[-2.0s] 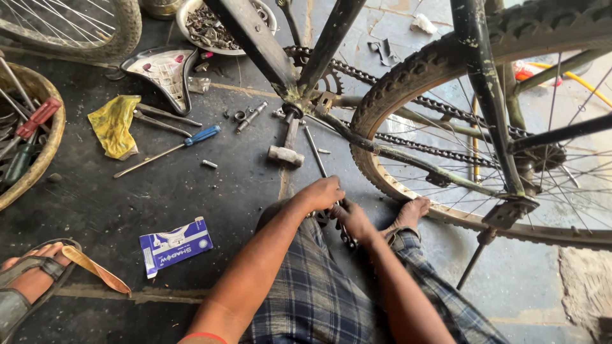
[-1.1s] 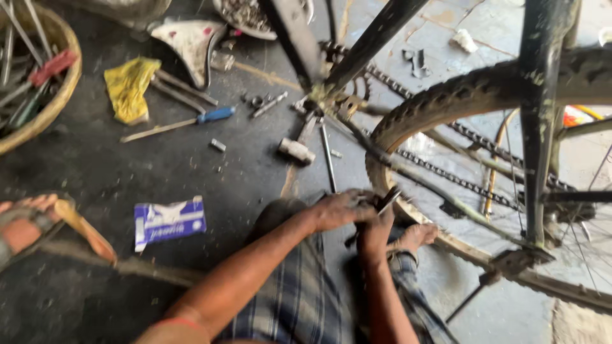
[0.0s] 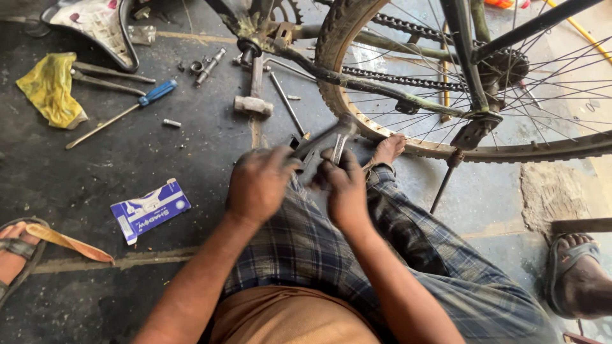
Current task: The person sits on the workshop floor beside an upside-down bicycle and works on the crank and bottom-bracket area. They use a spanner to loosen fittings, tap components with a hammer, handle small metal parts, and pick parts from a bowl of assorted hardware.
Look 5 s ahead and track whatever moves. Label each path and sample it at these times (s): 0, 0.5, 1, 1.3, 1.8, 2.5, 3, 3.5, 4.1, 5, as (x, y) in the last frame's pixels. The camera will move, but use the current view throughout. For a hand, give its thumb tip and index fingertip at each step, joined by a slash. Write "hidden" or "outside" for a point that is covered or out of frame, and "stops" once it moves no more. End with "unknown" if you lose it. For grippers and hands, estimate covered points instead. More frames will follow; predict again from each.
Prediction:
black crank arm: (313, 145) (327, 174) (288, 184) (300, 114) (308, 117) (314, 133) (313, 157) (275, 154) (271, 134) (284, 114)
silver open-ended spanner: (338, 151) (366, 164) (383, 134) (405, 108) (374, 129) (342, 134) (391, 112) (341, 116) (343, 136) hidden
steel pedal spindle: hidden (360, 190) (344, 208) (360, 113) (354, 101) (351, 120) (370, 155) hidden hidden (410, 71)
left hand: (297, 167)/(288, 150) (316, 190)/(310, 181) (268, 194)/(271, 179) (279, 144)/(274, 138) (288, 150)/(282, 146) (306, 169)/(302, 162) (295, 194)/(301, 187) (265, 178)/(275, 180) (259, 168)/(252, 139) (297, 136)/(295, 129)
right hand: (325, 161)/(321, 152) (362, 140)/(369, 118) (406, 147)/(398, 133) (422, 126)/(422, 115) (374, 163)/(377, 126) (337, 177)/(329, 153) (430, 73)/(428, 73) (336, 110)/(333, 112) (375, 154)/(354, 145) (314, 120)/(324, 102)

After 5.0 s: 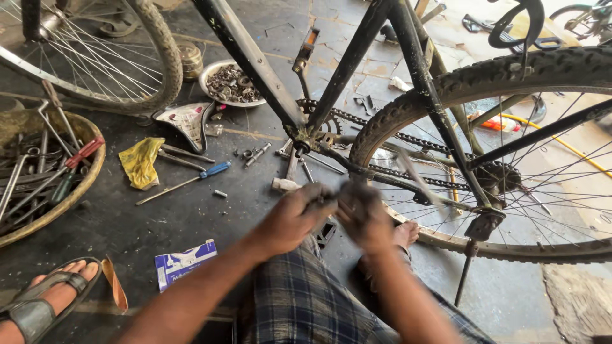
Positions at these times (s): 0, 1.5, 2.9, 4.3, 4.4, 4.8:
black crank arm: (321, 201) (303, 253) (291, 224) (320, 178) (309, 179) (326, 204)
silver open-ended spanner: hidden (395, 248) (384, 223) (374, 204) (374, 203) (389, 175)
steel pedal spindle: (419, 180) (366, 297) hidden (377, 177) (365, 178) (382, 211)
left hand: (329, 218)/(328, 213) (272, 278)/(284, 274) (272, 239)/(268, 223) (305, 206)/(303, 213) (291, 207)/(292, 213) (303, 226)/(305, 234)
right hand: (342, 210)/(350, 196) (404, 259)/(418, 248) (380, 227)/(398, 220) (335, 231)/(335, 226) (363, 225)/(375, 201) (408, 172)/(401, 163)

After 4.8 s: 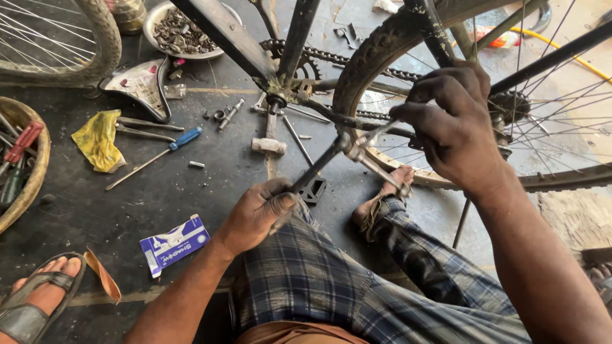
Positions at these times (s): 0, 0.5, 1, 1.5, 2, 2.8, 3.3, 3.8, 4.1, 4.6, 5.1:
black crank arm: (314, 170) (324, 184) (252, 152) (298, 189) (284, 183) (303, 198) (289, 186) (289, 190) (310, 177) (265, 187) (308, 205)
silver open-ended spanner: (384, 129) (381, 151) (328, 195) (331, 176) (373, 148) (360, 178) (334, 198) (347, 178) (334, 195) (377, 178) (361, 180)
steel pedal spindle: (379, 170) (390, 197) (350, 194) (315, 191) (334, 176) (362, 209) (347, 200) (333, 191) (381, 196) (332, 158) (332, 158)
left hand: (291, 199)/(295, 206) (294, 206)/(298, 221) (252, 178)/(243, 177) (286, 213)/(283, 218) (272, 211)/(275, 218) (276, 225)/(276, 234) (277, 208)/(267, 192) (267, 214)/(262, 202) (280, 199)/(281, 207) (259, 210)/(255, 209) (294, 218)/(297, 208)
right hand: (407, 122)/(398, 113) (399, 145)/(389, 140) (324, 195)/(318, 196) (329, 176)/(335, 159) (369, 156)/(372, 149) (359, 185)/(343, 179) (337, 191)/(320, 190) (371, 185)/(362, 174) (331, 188)/(320, 179) (362, 190)/(360, 188) (337, 198)/(340, 179)

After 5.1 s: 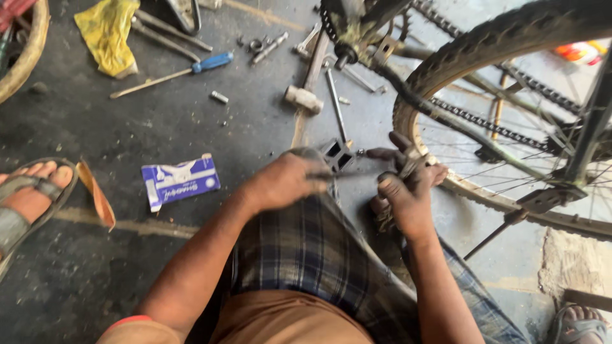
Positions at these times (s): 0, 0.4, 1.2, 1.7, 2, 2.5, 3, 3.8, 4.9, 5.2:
black crank arm: (339, 174) (338, 121) (353, 110) (341, 103) (326, 98) (326, 91) (331, 95) (333, 88) stops
silver open-ended spanner: (411, 166) (395, 155) (384, 169) (384, 170) (388, 177) (372, 184) (373, 183) (356, 176) hidden hidden
small silver cotter pin: (220, 97) (220, 97) (220, 97) (220, 97) (220, 97) (220, 97) (220, 97) hidden (351, 153) (349, 156)
left hand: (325, 185)/(329, 174) (305, 105)/(317, 99) (313, 80)/(332, 68) (322, 82)/(322, 75) (330, 78)/(330, 68) (336, 84)/(342, 80) (337, 93)/(339, 89) (225, 94)/(223, 92) (344, 142)/(347, 147) (341, 142)/(344, 145)
right hand: (378, 177)/(386, 158) (386, 149)/(368, 154) (364, 165)/(358, 151) (372, 160)/(365, 159) (376, 166)/(368, 165) (359, 176)/(353, 179) (359, 179)/(354, 182) (347, 177)/(355, 171) (355, 158)/(352, 159) (353, 161)/(354, 157)

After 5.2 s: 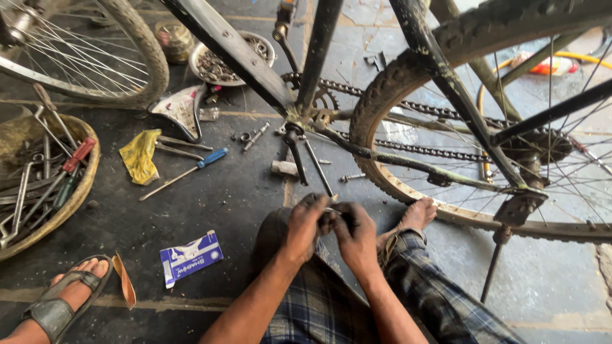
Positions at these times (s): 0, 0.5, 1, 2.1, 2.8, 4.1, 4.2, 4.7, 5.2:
small silver cotter pin: (330, 210) (329, 210) (331, 190) (315, 157) (300, 146) (310, 148) (310, 148) (303, 146) (298, 143)
left hand: (325, 200)/(329, 202) (322, 202)/(326, 206) (286, 157)/(296, 160) (327, 185)/(331, 183) (331, 186)/(330, 179) (319, 173)/(316, 167) (319, 173)/(317, 166) (318, 172)/(316, 165) (311, 168)/(314, 166)
right hand: (335, 215)/(336, 211) (334, 213)/(337, 210) (341, 190)/(342, 189) (346, 187)/(348, 182) (337, 181)/(345, 172) (343, 172)/(340, 171) (341, 173)/(340, 170) (325, 169)/(328, 167) (316, 163)/(321, 163)

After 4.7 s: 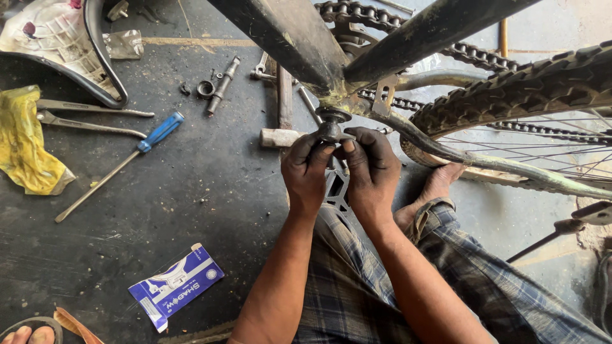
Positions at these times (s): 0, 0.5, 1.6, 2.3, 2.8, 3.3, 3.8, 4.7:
black crank arm: (328, 141) (324, 143) (324, 142) (324, 142) (324, 142) (310, 99) (311, 107) (248, 79)
wooden-handled hammer: (284, 132) (284, 132) (286, 127) (249, 149) outside (406, 134) (405, 127) (433, 186)
chainring crank with reflector pedal: outside outside outside outside outside outside outside (441, 4)
bicycle chain: (540, 131) (540, 131) (540, 131) (540, 131) (540, 131) (540, 131) (540, 131) (557, 167)
left hand: (333, 143)/(330, 132) (322, 136)/(325, 132) (295, 125)/(277, 114) (266, 168)/(242, 155) outside (321, 126)/(307, 127) (323, 130)/(305, 133) (215, 89)/(205, 86)
right hand: (350, 143)/(351, 136) (339, 137)/(341, 133) (363, 186)/(362, 175) (367, 238)/(365, 220) (341, 318)/(334, 261) (371, 189)/(375, 183) (370, 154)/(368, 156) (422, 213)/(428, 199)

